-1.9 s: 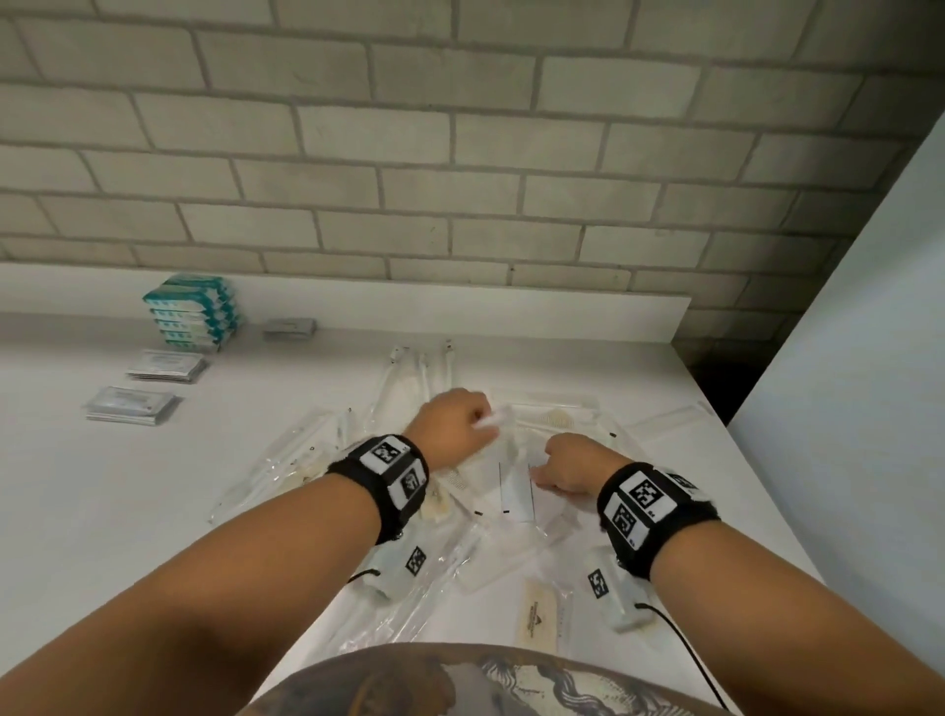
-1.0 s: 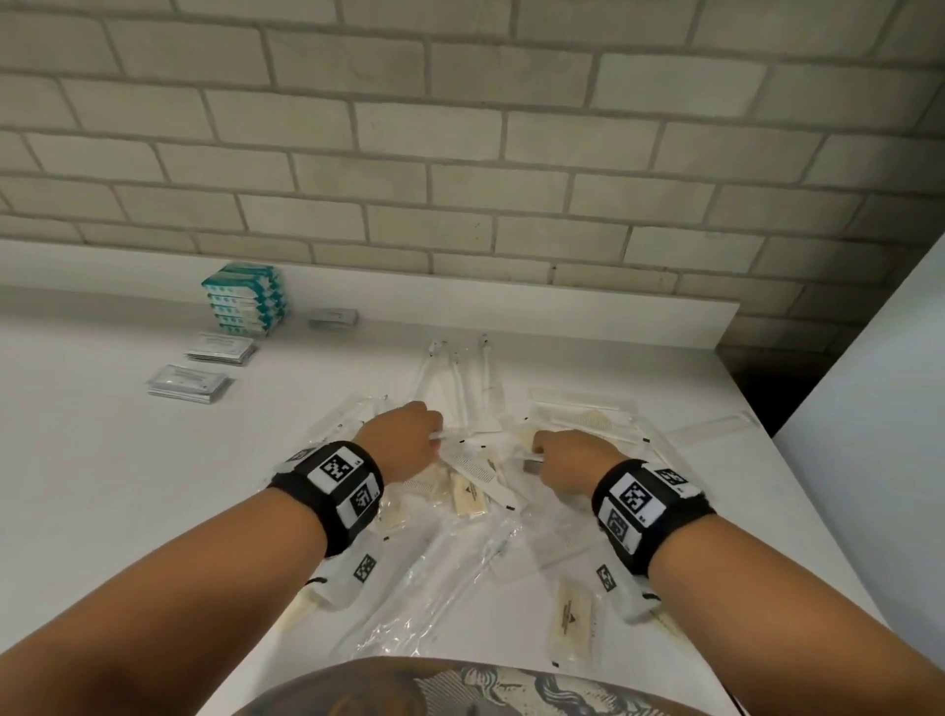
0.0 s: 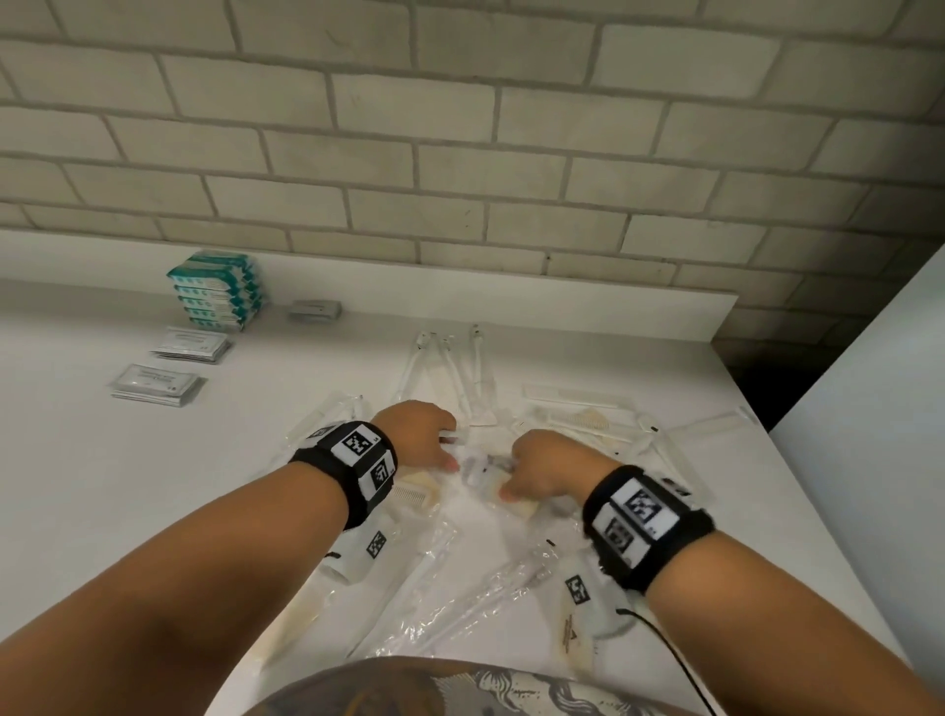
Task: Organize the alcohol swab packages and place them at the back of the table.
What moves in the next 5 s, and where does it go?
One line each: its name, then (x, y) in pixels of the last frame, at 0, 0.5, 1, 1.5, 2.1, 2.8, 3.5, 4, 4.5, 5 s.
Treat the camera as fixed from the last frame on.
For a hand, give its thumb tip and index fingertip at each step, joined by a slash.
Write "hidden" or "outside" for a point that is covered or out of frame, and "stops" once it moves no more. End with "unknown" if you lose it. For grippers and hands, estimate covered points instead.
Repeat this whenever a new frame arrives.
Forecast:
bunch of white alcohol swab packets: (449, 437) (426, 400) (356, 428) (292, 399) (214, 388) (240, 388) (219, 390) (297, 364) (245, 380) (204, 410)
left hand: (456, 460)/(436, 447) (428, 415)/(439, 408) (355, 387)/(383, 392) (239, 356)/(329, 366) (234, 391)/(257, 377) (256, 401)/(278, 379) (217, 382)/(270, 392) (225, 353)/(272, 398) (257, 370)/(290, 349) (252, 371)/(255, 377)
right hand: (505, 491)/(519, 480) (539, 436)/(554, 442) (494, 409)/(500, 424) (291, 384)/(299, 358) (325, 354)/(326, 328) (280, 354)/(283, 345) (208, 384)/(204, 373) (261, 358)/(273, 328) (204, 407)/(284, 286) (169, 497)/(164, 300)

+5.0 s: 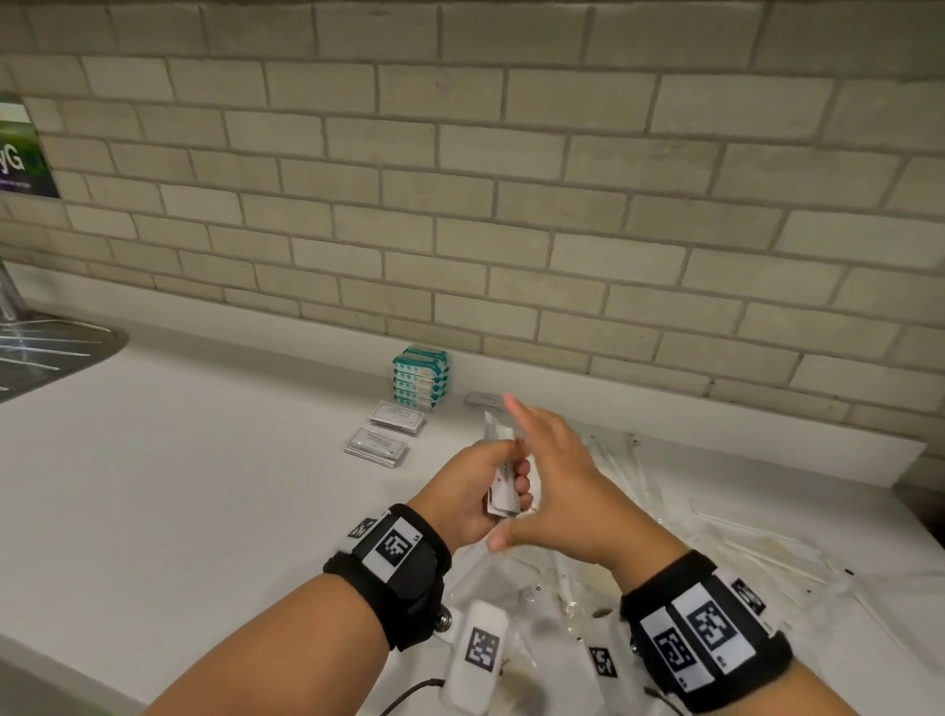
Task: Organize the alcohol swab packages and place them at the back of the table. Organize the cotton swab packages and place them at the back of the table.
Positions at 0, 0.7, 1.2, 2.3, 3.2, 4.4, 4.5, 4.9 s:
bunch of white alcohol swab packets: (505, 475) (460, 418) (451, 436) (480, 438) (481, 414) stops
left hand: (527, 450)/(534, 455) (468, 388)/(482, 390) (426, 391)/(467, 413) (470, 444)/(470, 431) (471, 424)/(472, 396) (534, 545)/(513, 515) (538, 554)/(515, 521) (530, 542)/(526, 531)
right hand: (486, 539)/(504, 392) (488, 419)/(475, 435) (462, 449)/(462, 447) (489, 447)/(489, 433) (492, 429)/(498, 396) (622, 597)/(580, 549) (621, 601)/(586, 553) (640, 602)/(586, 576)

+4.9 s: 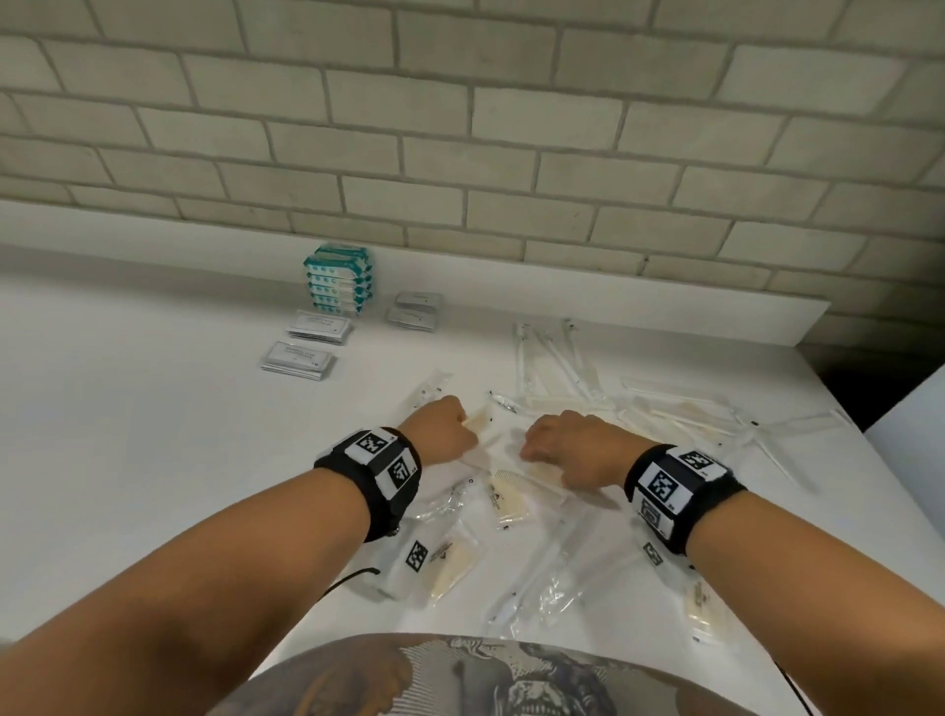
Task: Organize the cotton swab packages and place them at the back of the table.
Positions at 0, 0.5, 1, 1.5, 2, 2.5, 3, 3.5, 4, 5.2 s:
bunch of clear cotton swab packets: (477, 422) (460, 548) (421, 428) (488, 440) (565, 437) (598, 411) (428, 373) (360, 361) (315, 358) (246, 348)
clear cotton swab packet: hidden hidden hidden hidden hidden hidden (475, 407) (392, 387) (373, 379) (254, 348)
left hand: (467, 436)/(462, 426) (467, 565)/(444, 517) (435, 455)/(421, 458) (492, 457)/(475, 450) (598, 442)/(598, 430) (622, 410)/(628, 409) (467, 374)/(467, 366) (393, 357)/(405, 363) (355, 371)/(349, 362) (284, 367)/(286, 345)
right hand: (573, 475)/(524, 459) (515, 494)/(526, 479) (532, 500)/(530, 473) (670, 461)/(682, 435) (758, 588)/(762, 532) (616, 410)/(631, 399) (472, 383)/(479, 384) (392, 404)/(404, 377) (401, 367)/(405, 339) (305, 370)/(313, 360)

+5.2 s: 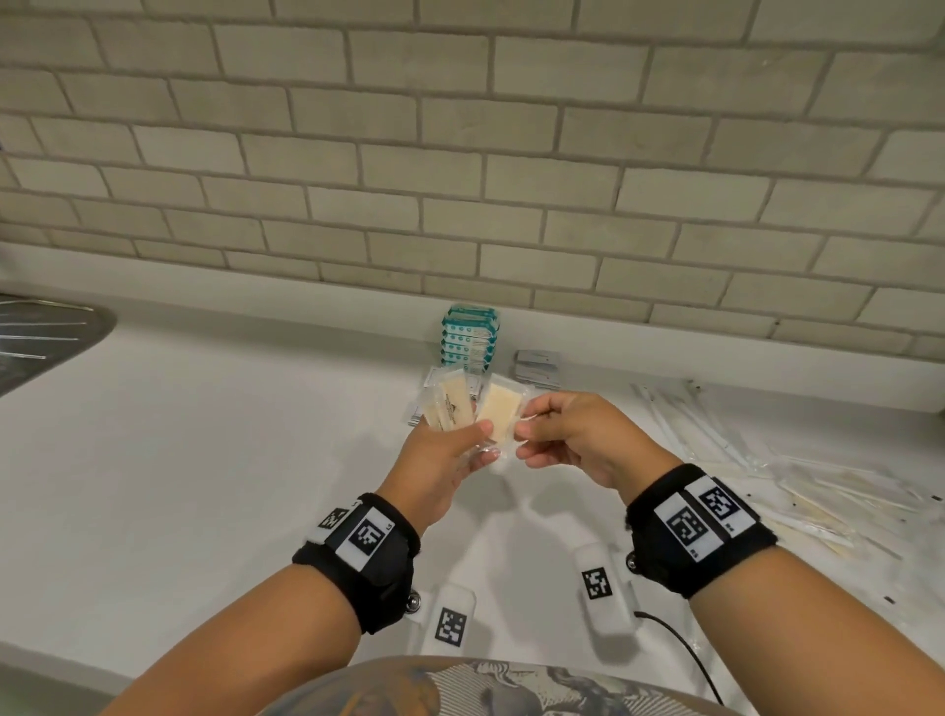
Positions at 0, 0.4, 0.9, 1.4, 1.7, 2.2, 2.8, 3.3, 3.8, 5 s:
bunch of clear cotton swab packets: (455, 406) (455, 408) (453, 434) (447, 434) (450, 428) (424, 451) (434, 447) (429, 445) (431, 458) (516, 537)
clear cotton swab packet: (501, 409) (492, 418) (536, 462) (506, 544) (506, 544) (506, 544) hidden hidden hidden hidden
clear cotton swab packet: hidden hidden hidden (474, 426) (493, 423) (516, 480) (507, 540) (507, 540) hidden hidden
clear cotton swab packet: hidden hidden hidden hidden hidden hidden hidden (500, 449) (510, 539) hidden
left hand: (493, 426)/(491, 405) (489, 425)/(485, 404) (467, 425)/(474, 420) (464, 427)/(469, 418) (482, 435)/(481, 427) (434, 430)/(446, 422) (458, 429)/(469, 426) (455, 438)/(460, 429) (431, 441)/(439, 430) (429, 436)/(447, 421)
right hand: (514, 429)/(518, 419) (504, 427)/(512, 426) (542, 438)/(545, 440) (485, 402)/(489, 416) (499, 414)/(490, 414) (513, 444)/(518, 452) (457, 416)/(460, 435) (502, 425)/(505, 428) (484, 447)/(488, 454) (506, 489)/(510, 488)

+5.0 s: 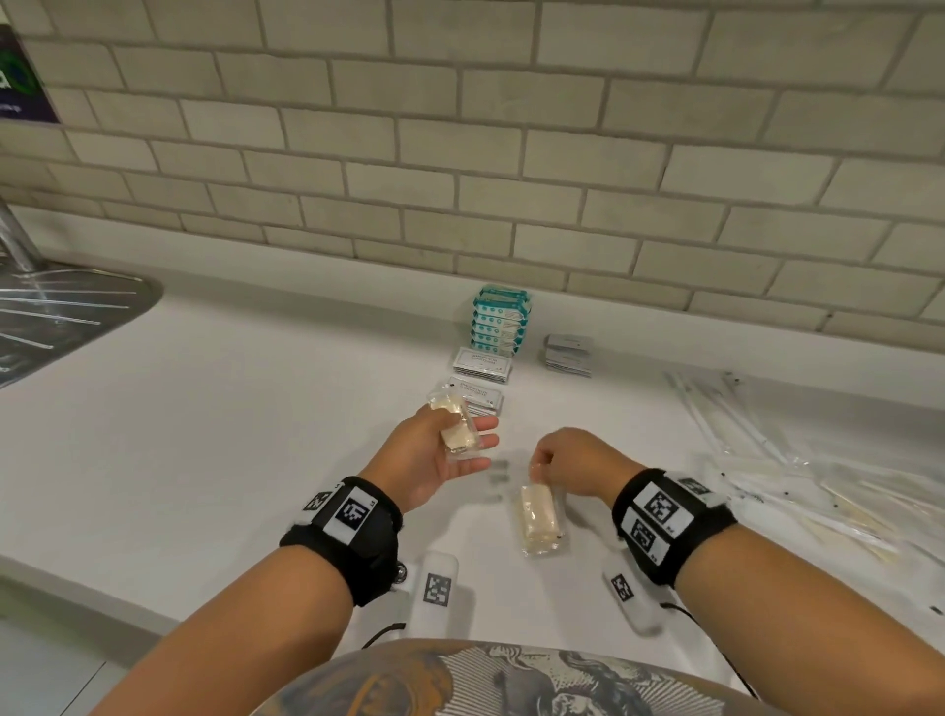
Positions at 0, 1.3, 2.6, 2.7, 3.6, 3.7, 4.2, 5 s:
bunch of clear cotton swab packets: (540, 518) (540, 518) (540, 518) (540, 518) (523, 469) (520, 457) (530, 481) (552, 420)
clear cotton swab packet: (455, 424) (521, 415) (542, 443) (541, 454) hidden hidden hidden hidden
left hand: (459, 414)/(477, 400) (493, 413)/(496, 422) (529, 437)/(526, 426) (522, 454)/(518, 448) (515, 496)/(491, 455) (509, 487)/(489, 426) (531, 505)/(530, 437) (552, 420)/(529, 399)
right hand: (532, 471)/(536, 471) (539, 407)/(543, 410) (550, 444)/(560, 442) (550, 459)/(560, 453) (532, 492)/(539, 472) (533, 472)/(535, 453) (541, 501)/(537, 477) (559, 428)/(559, 428)

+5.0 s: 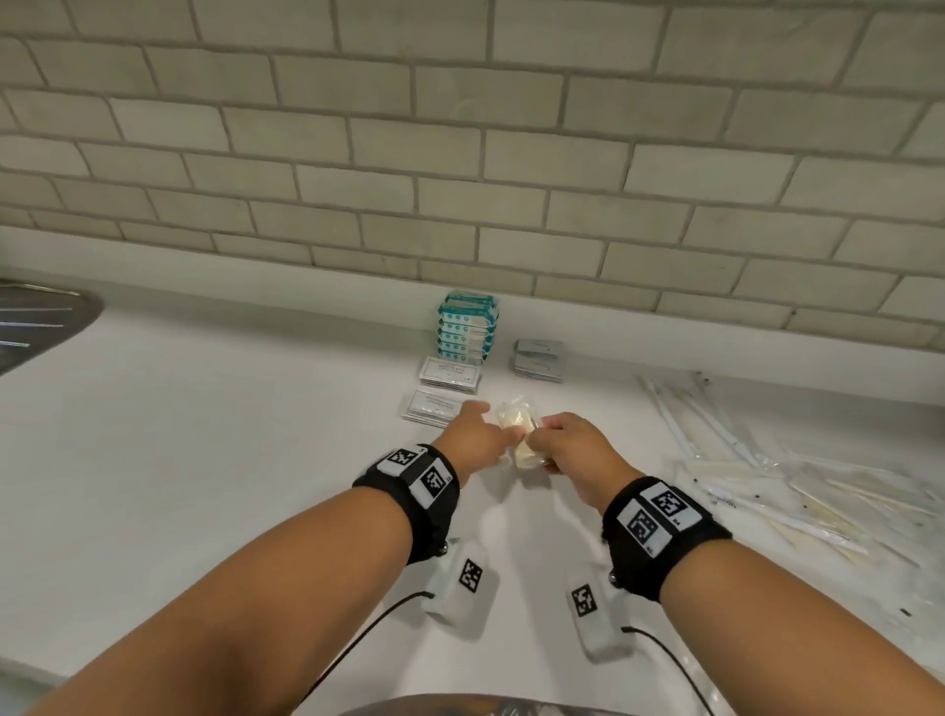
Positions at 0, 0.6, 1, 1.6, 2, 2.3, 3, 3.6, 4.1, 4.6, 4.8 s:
bunch of clear cotton swab packets: (521, 434) (526, 418) (517, 386) (515, 392) (509, 397) stops
clear cotton swab packet: hidden hidden hidden hidden hidden hidden (889, 552) (889, 552) (889, 552) (905, 581) (878, 572)
clear cotton swab packet: hidden hidden hidden hidden hidden hidden hidden hidden (869, 488) (899, 490) (872, 495)
left hand: (521, 435)/(498, 412) (524, 414)/(516, 427) (521, 395)/(503, 370) (515, 404)/(509, 372) (572, 412)/(567, 369) (681, 516)/(682, 480) (792, 536)/(790, 523) (790, 533)/(787, 511) (782, 544)/(771, 506) (855, 580)/(845, 552) (845, 576)/(828, 524)
right hand: (528, 443)/(528, 442) (537, 433)/(535, 431) (524, 405)/(526, 401) (515, 397)/(527, 404) (627, 413)/(631, 420) (830, 518)/(820, 506) (930, 560)/(875, 550) (844, 530)/(846, 507) (881, 500)/(870, 488) (913, 506)/(915, 503) (875, 513)/(889, 483)

